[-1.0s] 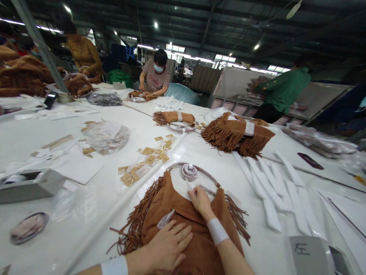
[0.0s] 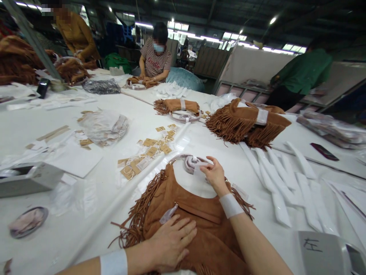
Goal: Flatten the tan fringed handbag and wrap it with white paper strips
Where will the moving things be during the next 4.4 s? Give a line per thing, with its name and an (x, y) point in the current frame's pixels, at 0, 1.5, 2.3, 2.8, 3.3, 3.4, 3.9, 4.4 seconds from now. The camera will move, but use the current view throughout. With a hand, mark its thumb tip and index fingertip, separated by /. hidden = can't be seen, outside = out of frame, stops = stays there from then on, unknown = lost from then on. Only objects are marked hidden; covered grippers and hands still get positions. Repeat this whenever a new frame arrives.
tan fringed handbag: (192, 225) (192, 225) (192, 225) (192, 225) (200, 238) (199, 240) (195, 238) (194, 234)
thin translucent white paper strip: (200, 169) (197, 228) (211, 202) stops
white foam strip: (278, 202) (278, 202) (282, 193) (266, 207) (245, 226) (240, 231) (200, 246) (199, 240)
left hand: (188, 253)/(198, 230) (184, 255)/(198, 243) unknown
right hand: (201, 168)/(206, 158) (205, 261)/(190, 248) (282, 196)/(282, 193) unknown

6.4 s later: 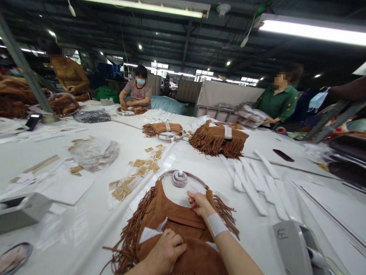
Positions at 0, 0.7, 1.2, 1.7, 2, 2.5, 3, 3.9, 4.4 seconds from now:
tan fringed handbag: (180, 233) (181, 236) (182, 236) (183, 239) (183, 241) (183, 236) (185, 239) (185, 235) (184, 235)
thin translucent white paper strip: (188, 200) (186, 179) (184, 235) (184, 240) (186, 241) (186, 240) (189, 245) (188, 245) (184, 239)
left hand: (181, 251)/(187, 248) (180, 248)/(186, 246) (179, 250)/(184, 251) (176, 247)/(185, 249) outside/(187, 253) (166, 274)/(186, 267) outside outside/(190, 252) (179, 274)/(189, 249)
right hand: (188, 187)/(188, 193) (185, 175)/(186, 179) (196, 258)/(182, 249) (189, 269)/(179, 261) (189, 274)/(178, 262) outside/(182, 271) outside/(181, 274) (191, 227)/(185, 215) (181, 216)/(178, 206)

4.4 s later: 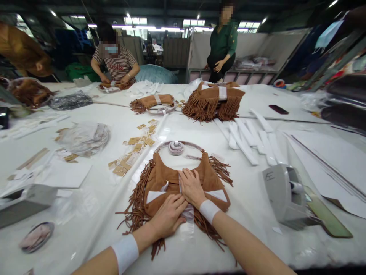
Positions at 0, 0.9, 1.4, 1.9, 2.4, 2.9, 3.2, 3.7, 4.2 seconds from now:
thin translucent white paper strip: (185, 195) (185, 186) (185, 186) (185, 190) (185, 191) (186, 192) (186, 193) (186, 189) (186, 192)
left hand: (184, 219)/(191, 201) (188, 220)/(191, 202) (185, 211)/(188, 200) (185, 212)/(188, 200) (185, 212)/(188, 200) (185, 214)/(189, 201) (185, 213)/(189, 201) (185, 213)/(188, 206) (186, 218)/(182, 215)
right hand: (181, 178)/(178, 171) (191, 217)/(183, 204) (193, 222)/(186, 213) (193, 231)/(184, 228) (195, 238)/(185, 235) (196, 241)/(186, 238) (194, 244)/(184, 243) (192, 214)/(185, 215) (194, 205)/(191, 208)

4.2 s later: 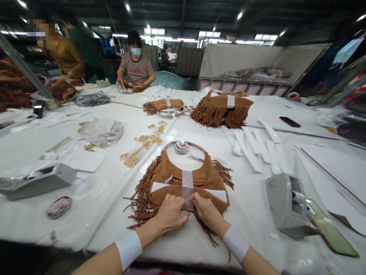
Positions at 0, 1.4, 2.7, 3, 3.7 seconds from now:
left hand: (186, 210)/(183, 208) (194, 222)/(192, 198) (189, 220)/(194, 204) unknown
right hand: (194, 200)/(191, 202) (190, 189)/(191, 190) (315, 218)/(311, 224) (325, 234)/(325, 240) (318, 251)/(311, 256)

